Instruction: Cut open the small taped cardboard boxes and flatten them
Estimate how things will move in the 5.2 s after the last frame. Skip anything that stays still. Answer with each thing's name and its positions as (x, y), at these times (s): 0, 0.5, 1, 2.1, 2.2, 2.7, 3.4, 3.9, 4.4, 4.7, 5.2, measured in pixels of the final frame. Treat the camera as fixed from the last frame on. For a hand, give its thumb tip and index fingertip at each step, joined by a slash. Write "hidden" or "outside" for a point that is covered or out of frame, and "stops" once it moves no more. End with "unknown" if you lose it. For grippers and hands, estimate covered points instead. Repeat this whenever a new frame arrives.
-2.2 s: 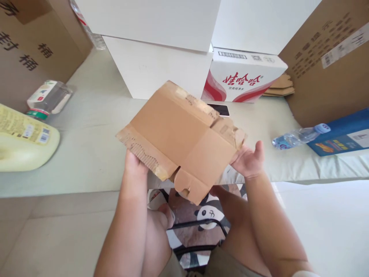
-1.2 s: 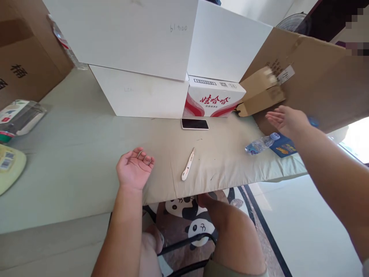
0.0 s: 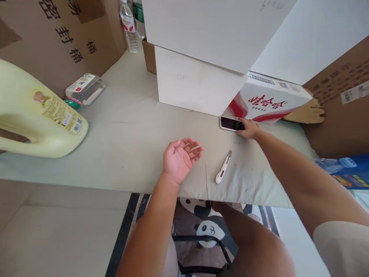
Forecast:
white smartphone: (232, 124) (231, 126) (231, 126) (232, 128) (232, 128) (231, 128) (230, 131) (230, 131) (230, 132) (226, 130) (224, 129)
left hand: (181, 140)/(189, 142) (187, 142)/(193, 145) (187, 141)/(193, 144) (183, 141)/(191, 143) (183, 141)/(190, 143) (183, 140)/(190, 143) (184, 140)/(191, 142) (184, 140)/(190, 142) (182, 139)/(189, 141) (181, 139)/(187, 141) (173, 138)/(180, 140)
right hand: (235, 130)/(236, 118) (236, 129)/(237, 123) (237, 128)/(236, 124) (240, 133)/(234, 126) (239, 134)/(234, 126) (241, 135)/(234, 126) (238, 129)/(234, 130) (239, 128)/(234, 130) (236, 128)/(233, 132) (219, 132)/(230, 129) (219, 134)/(228, 129)

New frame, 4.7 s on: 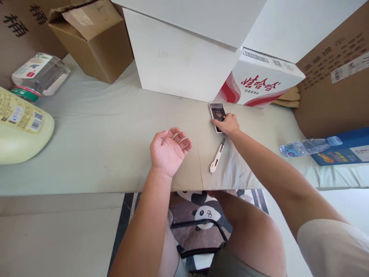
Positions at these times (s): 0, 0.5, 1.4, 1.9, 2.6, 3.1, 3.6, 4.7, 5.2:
small taped cardboard box: (93, 41) (93, 41) (81, 44) (90, 70) (178, 149) (187, 149) (164, 119) (213, 143) (225, 142)
white utility knife: (217, 155) (217, 155) (217, 155) (217, 155) (217, 155) (217, 155) (217, 155) (218, 146) (245, 153)
left hand: (169, 129)/(176, 132) (159, 130)/(167, 131) (87, 138)/(89, 137) (75, 149)/(83, 149) (143, 126)/(139, 116) (147, 133)/(158, 124) (127, 126)/(139, 124) (199, 143)/(195, 133) (207, 154)/(210, 143)
right hand: (211, 120)/(222, 117) (211, 122)/(220, 116) (93, 70)/(80, 43) (113, 89)/(113, 71) (219, 162)/(213, 147) (227, 161)/(218, 144) (211, 173)/(195, 150) (219, 158)/(215, 153) (250, 156)/(242, 145)

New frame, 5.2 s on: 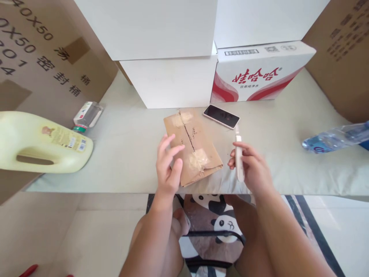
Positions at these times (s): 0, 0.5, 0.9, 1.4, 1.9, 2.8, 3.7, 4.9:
small taped cardboard box: (193, 146) (196, 147) (195, 145) (193, 145) (199, 149) (211, 164) (188, 133) (200, 133)
white utility knife: (239, 154) (262, 178) (249, 173) (248, 174) (265, 190) (231, 153) (228, 153) (247, 147)
left hand: (180, 159)/(185, 149) (192, 170)/(201, 159) (191, 171)/(200, 159) (188, 171)/(199, 159) (190, 172)/(201, 161) (212, 193)/(217, 190) (174, 146)/(170, 139) (173, 148)/(177, 144)
right hand: (239, 157)/(232, 145) (250, 167)/(240, 168) (221, 163)/(222, 163) (221, 159)/(222, 171) (233, 171)/(240, 190) (219, 149)/(213, 145) (214, 157)/(220, 143) (232, 167)/(229, 148)

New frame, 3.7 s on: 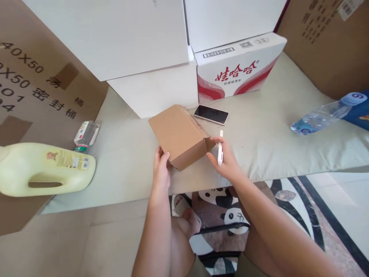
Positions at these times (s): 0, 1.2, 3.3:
small taped cardboard box: (180, 136) (191, 135) (184, 147)
white utility knife: (220, 149) (237, 140) (246, 137)
left hand: (169, 151)/(165, 144) (167, 153)/(171, 148) (144, 151)/(157, 147)
right hand: (207, 154)/(211, 141) (227, 161)/(222, 144) (240, 140)/(233, 140)

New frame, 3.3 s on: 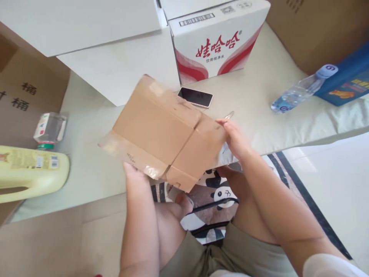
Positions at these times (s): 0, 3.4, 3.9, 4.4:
left hand: (121, 142)/(135, 137) (71, 180)/(77, 157) (105, 161)/(110, 140) (95, 167)/(96, 149)
right hand: (221, 123)/(215, 124) (97, 208)/(91, 181) (108, 180)/(105, 166) (108, 161)/(113, 156)

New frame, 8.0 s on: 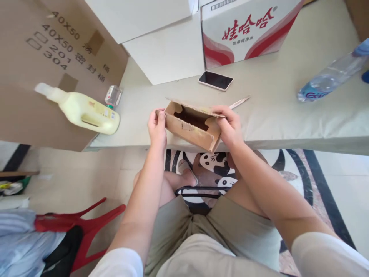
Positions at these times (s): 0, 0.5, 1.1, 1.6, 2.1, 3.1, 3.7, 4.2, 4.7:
white utility knife: (238, 103) (238, 103) (238, 103) (238, 103) (238, 103) (238, 103) (234, 106) (236, 107) (297, 64)
small cardboard box with tabbed flaps: (193, 125) (202, 129) (200, 126) (173, 103) (205, 103) (207, 106) (205, 114) (211, 120) (229, 117)
left hand: (160, 110)/(163, 110) (181, 112)/(180, 106) (179, 113)/(181, 110) (152, 113)/(155, 111) (192, 134)/(196, 136) (191, 130)/(195, 124) (189, 103)/(189, 97) (192, 111)/(193, 103) (208, 111)/(202, 103)
right hand: (217, 117)/(209, 114) (225, 124)/(216, 123) (226, 122)/(218, 124) (212, 122)/(201, 121) (217, 128)/(209, 112) (223, 121)/(218, 116) (235, 108)/(229, 102) (225, 113)/(225, 115) (290, 72)/(278, 72)

